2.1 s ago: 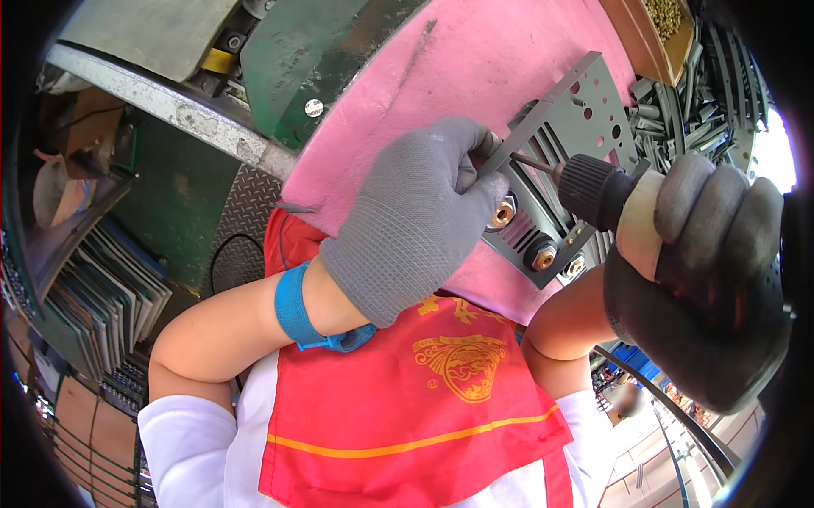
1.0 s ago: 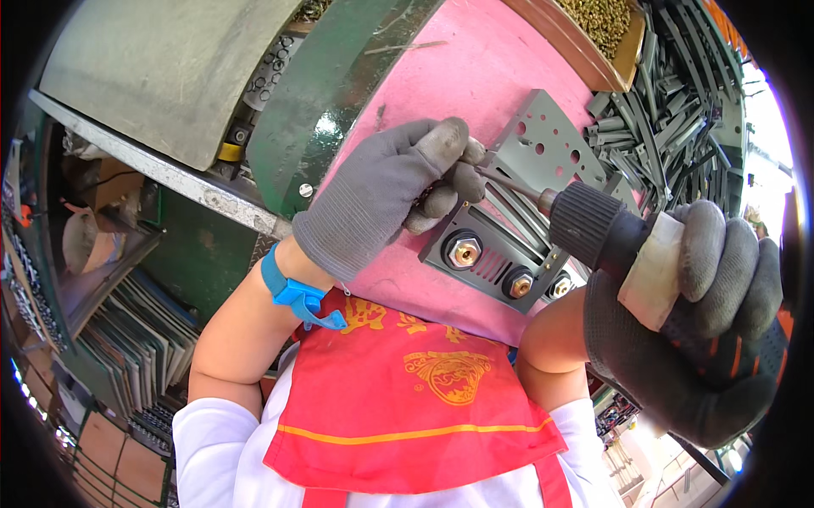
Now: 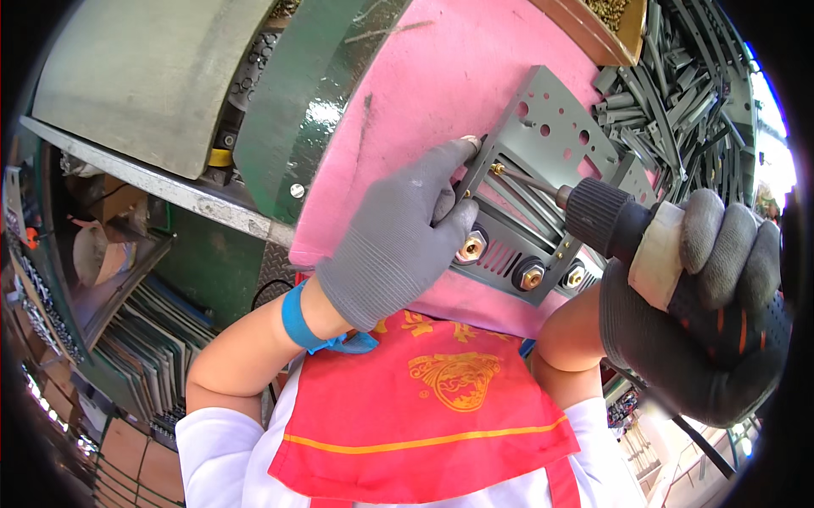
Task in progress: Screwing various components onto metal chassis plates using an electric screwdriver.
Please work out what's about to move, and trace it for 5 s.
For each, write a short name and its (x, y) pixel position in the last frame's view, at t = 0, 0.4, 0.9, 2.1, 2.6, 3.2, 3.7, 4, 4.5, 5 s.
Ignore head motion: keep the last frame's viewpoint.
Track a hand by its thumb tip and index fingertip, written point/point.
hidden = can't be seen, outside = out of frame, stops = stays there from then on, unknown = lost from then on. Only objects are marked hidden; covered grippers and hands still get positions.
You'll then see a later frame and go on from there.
black and orange electric screwdriver: (680, 267) (660, 241) (618, 222) (703, 279) (704, 285) (684, 234) (656, 215) (640, 215) (637, 183) (705, 277)
small brass screw: (497, 169) (487, 175) (460, 183) hidden hidden (478, 182) hidden hidden hidden hidden
small brass screw: hidden hidden hidden (480, 153) (491, 153) (504, 153) (485, 166) (469, 177) hidden hidden
left hand: (466, 212)/(466, 149) (468, 198)/(469, 161) (469, 204)/(466, 165) (465, 91)/(501, 164) (488, 111)/(502, 180) (471, 203)/(473, 143) (473, 197)/(476, 155) (474, 199)/(468, 161) (479, 195)/(473, 163) (441, 149)/(448, 130)
right hand: (749, 363)/(741, 329) (726, 287)/(721, 285) (751, 272)/(731, 229) (752, 383)/(760, 359) (763, 365)/(761, 346) (753, 333)/(768, 273) (749, 306)/(746, 252) (732, 313)/(726, 249) (740, 207)/(716, 191) (758, 350)/(747, 322)

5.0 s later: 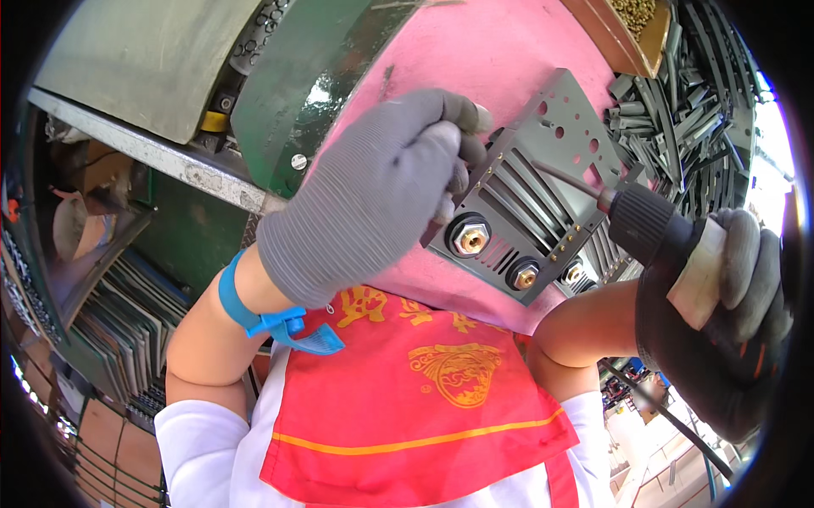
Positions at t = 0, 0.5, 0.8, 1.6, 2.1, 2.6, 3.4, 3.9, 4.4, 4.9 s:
black and orange electric screwdriver: (710, 286) (712, 280) (712, 272) (673, 208) (656, 190) (696, 320) (684, 361) (679, 344) (671, 313) (667, 305)
gray vented chassis plate: (534, 190) (534, 190) (534, 190) (537, 186) (534, 194) (493, 150) stops
small brass screw: hidden hidden hidden hidden hidden hidden hidden (623, 266) (613, 246) (609, 252)
left hand: (459, 132)/(463, 114) (497, 81)/(511, 146) (497, 77)/(518, 143) (490, 190)/(487, 137) (485, 173)/(487, 128) (455, 84)/(470, 69) (638, 238)/(600, 271) (560, 260)/(559, 211) (554, 255)/(565, 207) (556, 250)/(564, 217)
right hand: (755, 357)/(745, 331) (761, 361)/(763, 344) (757, 360)/(764, 345) (768, 287)/(749, 215) (768, 239)/(720, 200) (730, 366)/(720, 342) (706, 397)/(701, 383) (706, 378)/(699, 362) (702, 336)/(692, 318) (694, 336)/(684, 317)

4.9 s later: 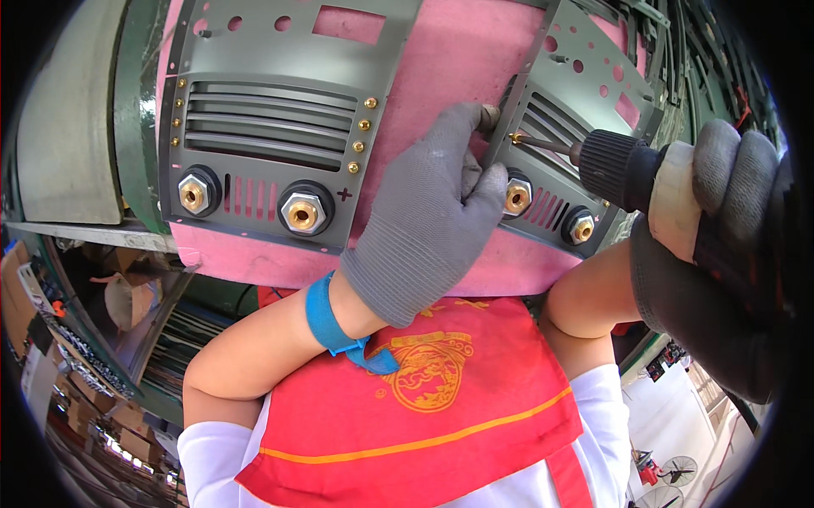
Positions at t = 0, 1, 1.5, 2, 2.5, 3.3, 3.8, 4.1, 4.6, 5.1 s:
black and orange electric screwdriver: (697, 213) (734, 247) (754, 271) (747, 267) (744, 246) (704, 191) (686, 167) (728, 231) (749, 289) (743, 288)
gray vented chassis plate: (572, 130) (572, 139) (572, 139) (572, 139) (572, 139) (572, 141) (570, 150) stops
handful of brass screws: hidden (371, 111) (463, 168) hidden hidden hidden hidden hidden hidden hidden
small brass screw: hidden hidden hidden hidden (546, 119) (525, 123) hidden hidden hidden hidden
small brass screw: hidden hidden hidden hidden hidden hidden hidden hidden (502, 137) (524, 137)
left hand: (492, 172)/(489, 121) (382, 123)/(415, 80) (492, 71)/(522, 114) (491, 61)/(526, 134) (502, 126)/(483, 91) (507, 153)/(505, 107) (464, 166)/(451, 114) (460, 228)/(464, 184) (491, 113)/(492, 149) (499, 116)/(504, 130)

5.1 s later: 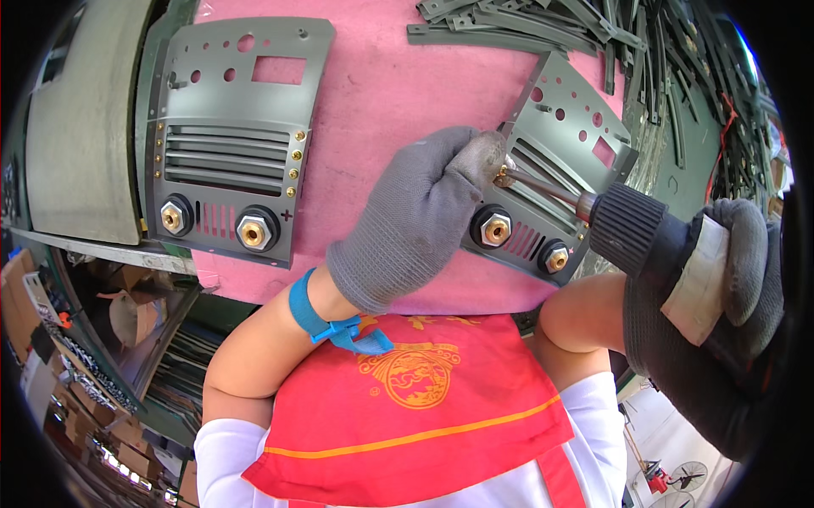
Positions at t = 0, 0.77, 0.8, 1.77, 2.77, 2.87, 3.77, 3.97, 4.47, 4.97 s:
black and orange electric screwdriver: (710, 290) (675, 189) (674, 189) hidden (718, 258) (714, 258) (644, 145) (644, 144) (744, 273) (770, 250)
gray vented chassis plate: (552, 175) (553, 177) (552, 177) (554, 178) (554, 178) (554, 178) (547, 182) (546, 176) (534, 172) (534, 172)
small brass screw: (504, 173) (510, 143) (509, 144) hidden hidden hidden hidden hidden hidden hidden
left hand: (480, 157)/(487, 167) (490, 180)/(489, 125) (490, 179)/(490, 126) (462, 116)/(480, 116) (482, 122)/(536, 150) (495, 121)/(535, 148) (489, 179)/(489, 130) (489, 176)/(485, 123) outside (162, 130)/(137, 84)
right hand: (753, 396)/(742, 354) (765, 328)/(745, 294) (765, 328)/(744, 293) unknown

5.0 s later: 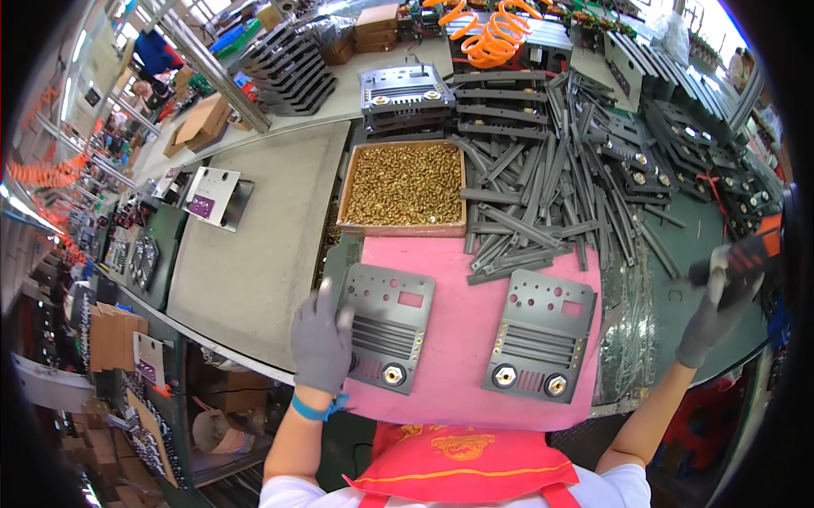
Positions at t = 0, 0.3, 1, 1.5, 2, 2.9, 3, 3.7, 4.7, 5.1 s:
black and orange electric screwdriver: (740, 258) (748, 238) (748, 238) (748, 238) (748, 238) (748, 238) (748, 238) hidden hidden hidden
gray vented chassis plate: (382, 328) (371, 325) (537, 338) (447, 171) (402, 69) hidden hidden hidden hidden hidden
gray metal strip: hidden hidden hidden hidden hidden hidden hidden (494, 345) (487, 345) (474, 346)
gray metal strip: hidden hidden hidden hidden hidden hidden hidden (500, 360) (470, 372) (464, 371)
left hand: (350, 309)/(336, 281) (327, 340)/(326, 326) (489, 349)/(480, 317) (363, 182)/(366, 176) (366, 69)/(362, 87) (497, 287)/(503, 261) (494, 290)/(500, 264) (406, 350)/(412, 321) (401, 374)/(404, 349) (422, 379)/(419, 354)
right hand: (720, 265)/(747, 254) (607, 328)/(610, 309) (579, 369)/(589, 337) (530, 187)/(528, 149) (449, 76)/(450, 72) (550, 260)/(548, 236) (546, 268)/(544, 243) (544, 355)/(541, 335) (521, 374)/(516, 362) (517, 358)/(505, 341)

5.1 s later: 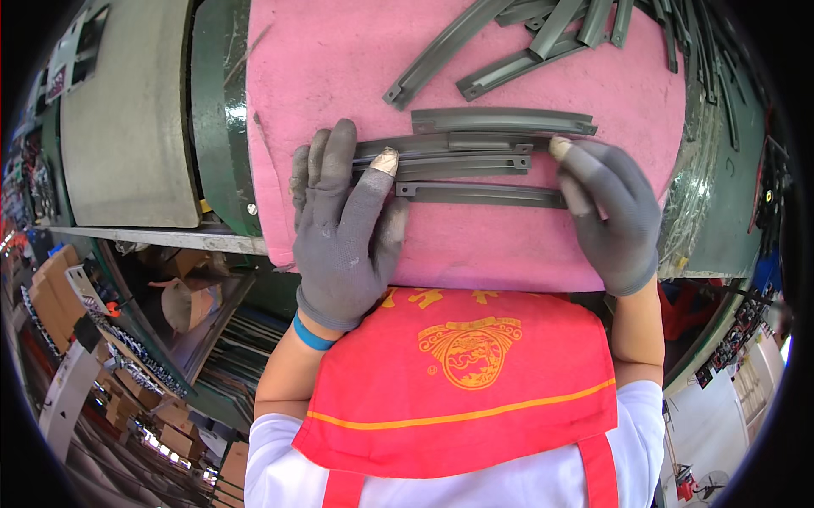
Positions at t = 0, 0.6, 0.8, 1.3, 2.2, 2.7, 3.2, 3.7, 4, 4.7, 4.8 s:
gray metal strip: (502, 121) (501, 115) (501, 124) (613, 178) (610, 180) (610, 180) (610, 180) (610, 180) (610, 180) (610, 180) (590, 176)
gray metal strip: (496, 142) (491, 147) (488, 146) (603, 194) (607, 196) (607, 196) (607, 196) (607, 196) (607, 196) (607, 196) (590, 193)
gray metal strip: (413, 149) (403, 157) (398, 160) (381, 173) stops
gray metal strip: (436, 166) (442, 172) (433, 176) (387, 198) stops
gray metal strip: (483, 193) (476, 195) (464, 200) (551, 187) (544, 192) stops
gray metal strip: (524, 65) (524, 65) (524, 65) (524, 65) (524, 65) (524, 65) (524, 65) (524, 65) (524, 65) (524, 65) (578, 160)
gray metal strip: hidden hidden hidden hidden hidden (585, 111) (548, 105) (571, 88) (579, 139) (587, 137) (587, 137)
gray metal strip: hidden hidden hidden hidden (547, 62) (566, 91) (541, 65) (396, 119) (360, 154) stops
gray metal strip: (443, 47) (443, 47) (443, 47) (443, 47) (443, 47) (443, 47) (443, 47) (443, 47) (443, 47) (311, 108) (325, 106)
left hand: (402, 204)/(392, 158) (397, 213)/(397, 179) (380, 219)/(377, 190) (309, 213)/(313, 185) (516, 65)/(529, 40) (507, 94)/(520, 65) (475, 92)/(486, 66) (300, 164)/(317, 137) (280, 186)/(284, 160) (270, 125)/(276, 101) (291, 123)/(298, 91)
right hand: (573, 181)/(565, 150) (554, 169)/(526, 141) (548, 169)/(522, 143) (630, 217)/(626, 202) (608, 76)/(600, 50) (641, 118)/(646, 83) (614, 130)/(612, 104) (633, 122)/(625, 100) (634, 162)/(627, 144) (669, 191)/(671, 139) (652, 185)/(654, 142)

